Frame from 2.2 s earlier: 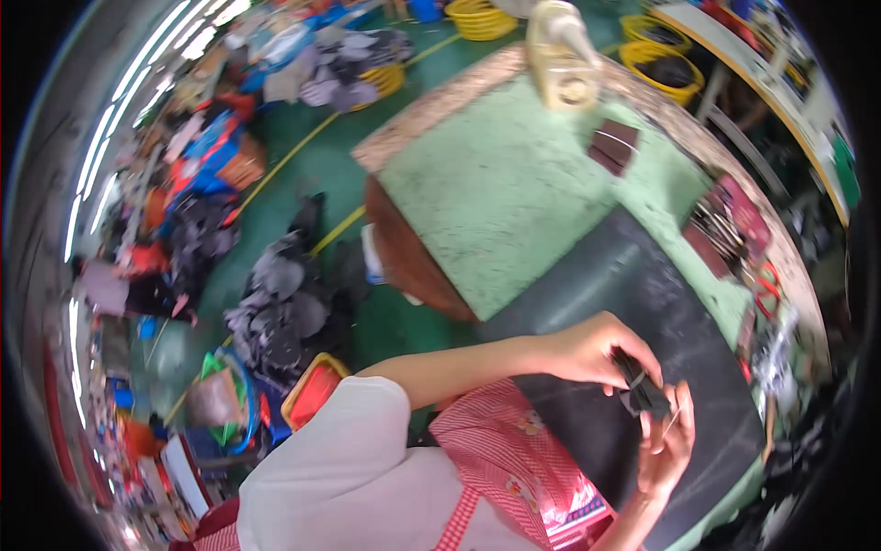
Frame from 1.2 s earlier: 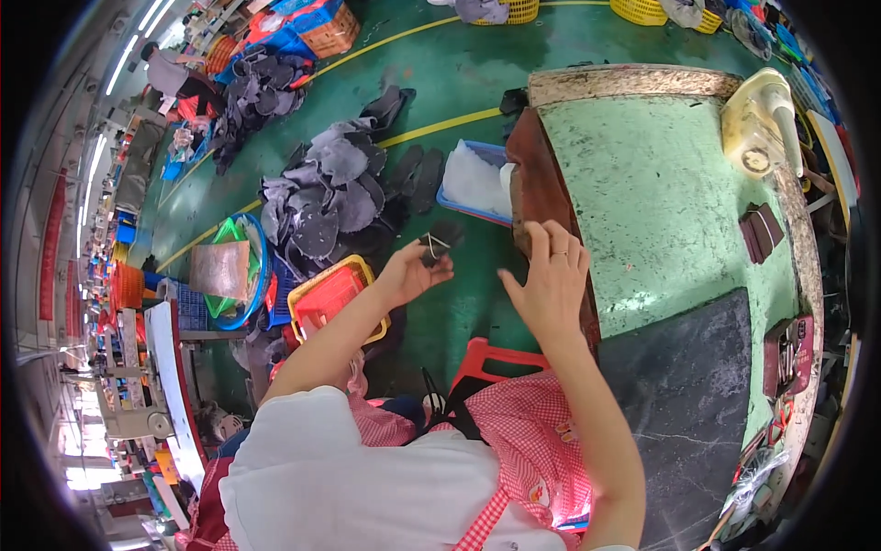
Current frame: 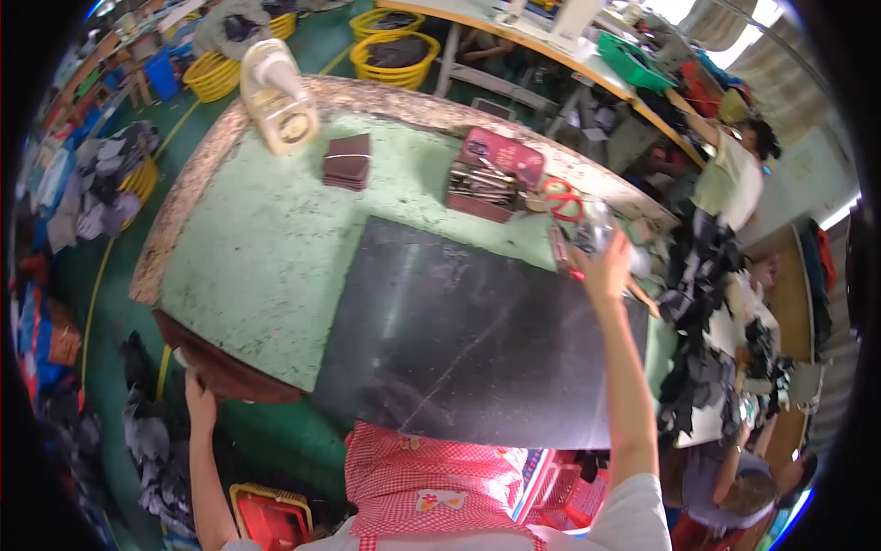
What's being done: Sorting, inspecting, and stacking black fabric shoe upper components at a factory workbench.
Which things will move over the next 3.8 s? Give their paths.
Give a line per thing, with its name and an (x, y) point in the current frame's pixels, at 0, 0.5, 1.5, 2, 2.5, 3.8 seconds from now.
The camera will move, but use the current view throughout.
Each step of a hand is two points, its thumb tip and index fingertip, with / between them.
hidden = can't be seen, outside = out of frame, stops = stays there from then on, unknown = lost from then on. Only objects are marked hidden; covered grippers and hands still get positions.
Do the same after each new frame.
clear plastic bag: (600, 234) (620, 231) (625, 222) (625, 222) hidden hidden
blue basket of white pieces: (212, 372) (212, 372) (212, 372) (212, 372) (212, 372) (204, 350)
left hand: (212, 376)/(208, 362) (270, 262)/(277, 250) (388, 391)/(369, 358) (356, 489)/(330, 482) (395, 537)/(396, 537) (269, 360)/(278, 361)
right hand: (578, 251)/(607, 225) (642, 214)/(648, 203) (568, 265)/(565, 259) (567, 249)/(562, 244) (428, 265)/(420, 266) (233, 294)/(237, 284)

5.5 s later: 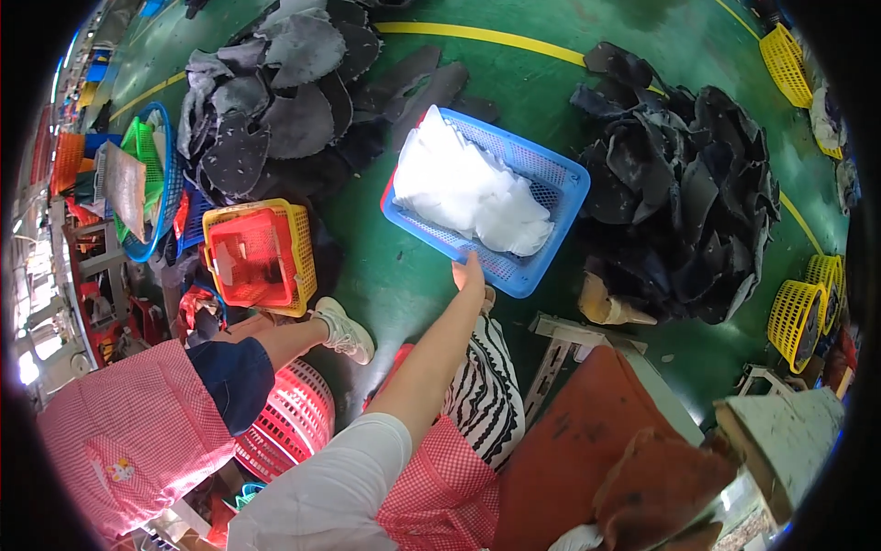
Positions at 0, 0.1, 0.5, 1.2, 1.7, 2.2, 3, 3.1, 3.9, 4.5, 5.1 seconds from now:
blue basket of white pieces: (485, 197) (512, 205) (502, 201) (501, 201) (502, 194) (499, 216) hidden hidden hidden hidden hidden
red basket of black pieces: hidden hidden hidden hidden hidden hidden hidden (479, 195) (479, 195) (479, 193) (292, 188)
left hand: (479, 250)/(467, 254) (485, 252)/(475, 260) (485, 249)/(473, 252) (467, 238)/(466, 243) (465, 233)/(464, 239) (444, 249)/(444, 242) unknown

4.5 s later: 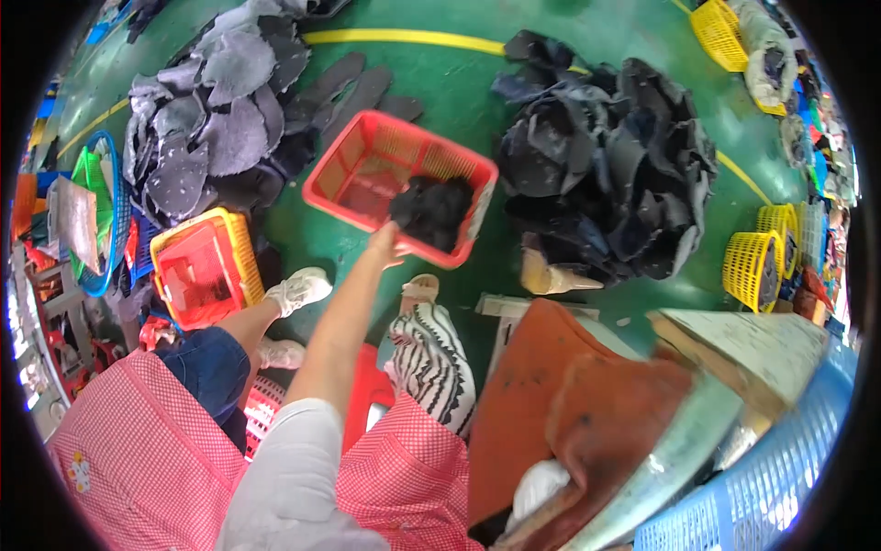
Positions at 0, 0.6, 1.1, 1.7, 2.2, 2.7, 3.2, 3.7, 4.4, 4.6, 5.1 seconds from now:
red basket of black pieces: (401, 186) (219, 188) outside outside hidden (745, 521) stops
green plastic basket: hidden hidden hidden outside (477, 487) (435, 496) outside outside stops
left hand: (404, 226)/(407, 232) (212, 343)/(242, 318) outside/(360, 546) outside outside outside outside outside outside outside outside
right hand: outside (583, 540)/(582, 540) outside unknown

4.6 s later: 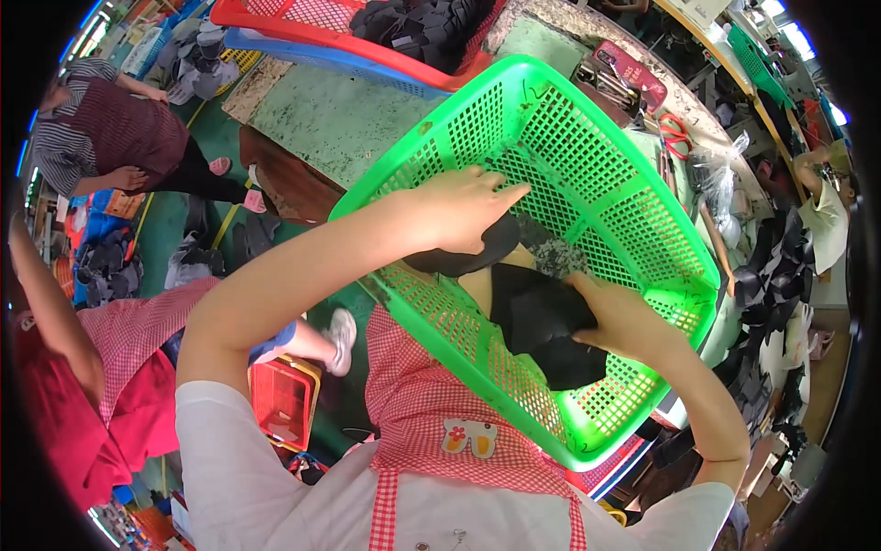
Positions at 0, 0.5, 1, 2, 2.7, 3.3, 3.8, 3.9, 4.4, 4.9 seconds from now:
stack of rounded black fabric pieces: (465, 249) (448, 263) (451, 263) (417, 153) (457, 137) (554, 191) (571, 241) (554, 203) (353, 90) (392, 136)
tan and white paper patterns: (482, 282) (482, 282) (482, 282) (482, 282) (482, 282) (482, 282) (482, 282) (482, 282) (482, 282) (453, 264)
left hand: (477, 235)/(519, 193) (443, 249)/(457, 240) (427, 270)/(440, 257) (399, 154)/(394, 122) (445, 135)/(440, 112) (575, 203)/(594, 205) (602, 307)/(580, 302) (597, 272)/(581, 252) (410, 109)/(401, 112) (424, 168)/(416, 133)
right hand: (569, 341)/(569, 292) (506, 284)/(509, 250) (470, 264)/(463, 205) (477, 265)/(456, 226) (529, 203)/(515, 172) (570, 138)/(578, 94) (616, 216)/(600, 189) (629, 197)/(617, 200) (511, 242)/(495, 202) (483, 285)/(464, 232)

